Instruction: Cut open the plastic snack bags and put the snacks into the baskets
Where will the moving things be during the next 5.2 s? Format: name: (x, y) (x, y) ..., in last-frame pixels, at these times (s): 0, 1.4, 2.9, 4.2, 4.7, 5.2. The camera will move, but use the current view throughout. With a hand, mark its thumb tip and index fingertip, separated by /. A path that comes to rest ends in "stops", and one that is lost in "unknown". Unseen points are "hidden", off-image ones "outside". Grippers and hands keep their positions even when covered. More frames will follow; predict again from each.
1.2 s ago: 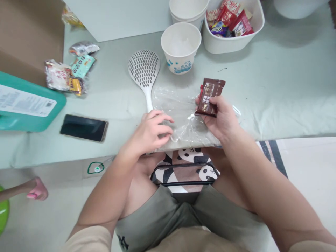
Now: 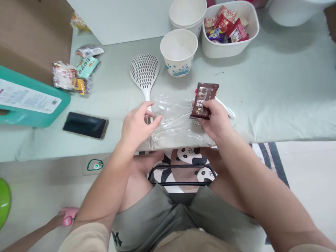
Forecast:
bunch of brown and red snack packets: (204, 101) (218, 87) (221, 14) stops
clear plastic snack bag: (176, 120) (188, 120) (186, 131) (182, 136) (183, 126) (166, 102)
left hand: (156, 117)/(155, 106) (174, 138)/(185, 118) (178, 107)/(174, 100) (179, 113)/(178, 112) (178, 107)/(173, 109) (144, 74)/(142, 85)
right hand: (201, 102)/(203, 101) (218, 89)/(220, 87) (208, 119)/(208, 109) (201, 104)/(197, 109) (205, 98)/(200, 104) (193, 104)/(190, 105)

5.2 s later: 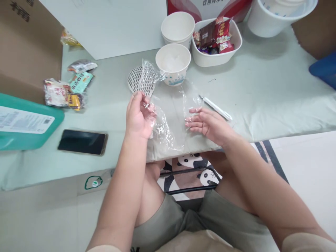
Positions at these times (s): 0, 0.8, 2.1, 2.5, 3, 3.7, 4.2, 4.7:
clear plastic snack bag: (168, 112) (179, 106) (180, 114) (178, 114) (182, 106) (182, 107) (176, 111) (167, 121)
left hand: (145, 88)/(143, 98) (146, 88)/(144, 97) (155, 100)/(151, 104) (148, 90)/(145, 97) (164, 103)/(157, 101) (155, 104)/(151, 101) (154, 100)/(143, 98) (155, 96)/(146, 87)
right hand: (194, 112)/(191, 113) (203, 107)/(212, 89) (205, 105)/(212, 110) (193, 119)/(196, 110) (198, 110)/(202, 108) (209, 103)/(210, 102) (197, 116)/(199, 108) (179, 154)/(178, 157)

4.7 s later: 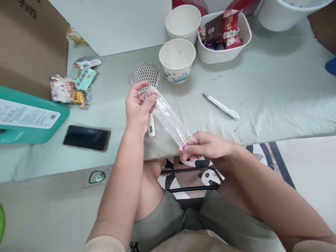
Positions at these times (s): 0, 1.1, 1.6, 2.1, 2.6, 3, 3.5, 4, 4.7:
clear plastic snack bag: (169, 119) (194, 117) (189, 121) (193, 123) (192, 118) (194, 119) (184, 113) (190, 113) (185, 113)
left hand: (158, 93)/(148, 84) (192, 134)/(192, 111) (181, 119)/(195, 111) (191, 127)/(195, 107) (191, 127)/(192, 103) (195, 125)/(199, 110) (190, 116)/(189, 108) (193, 114)/(190, 111) (190, 115)/(183, 110)
right hand: (180, 153)/(180, 156) (208, 101)/(199, 97) (195, 120)/(196, 136) (198, 142)/(192, 143) (200, 130)/(200, 136) (195, 133)/(196, 137) (195, 125)/(190, 122) (198, 114)/(198, 115) (190, 112)/(193, 114)

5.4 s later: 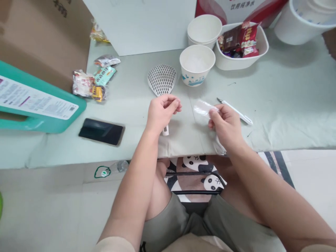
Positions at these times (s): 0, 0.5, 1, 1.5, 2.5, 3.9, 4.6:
clear plastic snack bag: (204, 109) (202, 52) (200, 60) stops
yellow and brown snack packet: (98, 93) (98, 93) (98, 93) (97, 95) (189, 119) (210, 107) (205, 107)
crinkled clear plastic snack bag: (101, 93) (101, 93) (101, 93) (99, 95) (191, 121) (210, 103) (210, 101)
white utility knife: (235, 112) (235, 112) (235, 112) (235, 112) (235, 112) (230, 107) (220, 114)
left hand: (180, 101)/(179, 101) (164, 105)/(170, 95) (135, 96)/(135, 88) (84, 106)/(89, 102) (179, 103)/(177, 109) (207, 100)/(216, 101) (203, 88)/(212, 98)
right hand: (207, 109)/(210, 114) (209, 55)/(208, 56) (148, 93)/(156, 103) (106, 105)/(92, 93) (180, 122)/(185, 117) (231, 116)/(226, 112) (214, 114)/(209, 121)

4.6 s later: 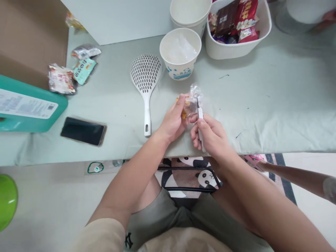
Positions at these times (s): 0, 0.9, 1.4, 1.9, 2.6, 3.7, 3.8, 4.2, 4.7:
yellow and brown snack packet: (187, 107) (185, 103) (180, 100) (172, 96) (196, 114) (186, 107) (193, 112) (197, 115) (198, 112)
crinkled clear plastic snack bag: (193, 100) (192, 99) (186, 96) (178, 93) (201, 113) (195, 121) (197, 129) (190, 128) (195, 121)
white utility knife: (200, 117) (196, 119) (193, 121) (213, 110) (242, 124) stops
left hand: (181, 87)/(196, 97) (189, 88)/(196, 96) (183, 86)/(189, 90) (174, 84)/(170, 87) (199, 111)/(201, 100) (190, 98)/(187, 95) (199, 109)/(194, 100) (203, 121)/(202, 109) (195, 118)/(201, 108)
right hand: (193, 117)/(191, 123) (187, 122)/(188, 128) (185, 124)/(186, 131) (211, 117)/(207, 106) (204, 114)/(205, 114) (204, 121)/(208, 111) (204, 120)/(205, 111) (216, 111)/(217, 113) (232, 101)/(236, 100)

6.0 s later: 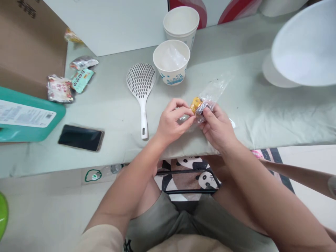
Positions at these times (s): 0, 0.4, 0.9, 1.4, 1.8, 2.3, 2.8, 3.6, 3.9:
yellow and brown snack packet: (201, 107) (202, 108) (204, 115) (199, 118) (201, 118) (192, 122) (201, 116) (189, 115) hidden
crinkled clear plastic snack bag: (206, 104) (203, 108) (197, 105) (189, 113) (189, 117) (190, 123) (184, 117) (174, 118) (177, 125)
left hand: (194, 116)/(193, 117) (193, 111)/(188, 114) (198, 121)/(190, 114) (180, 99)/(177, 108) (178, 99)/(171, 101) (189, 110)/(184, 121) (172, 94)/(167, 106) (194, 81)/(169, 100) (200, 89)/(180, 108)
right hand: (203, 106)/(200, 104) (202, 107)/(200, 103) (195, 116)/(197, 106) (196, 118)/(199, 103) (202, 120)/(199, 109) (189, 120)/(192, 111) (203, 113)/(206, 108) (197, 104)/(181, 116) (180, 117)/(176, 118)

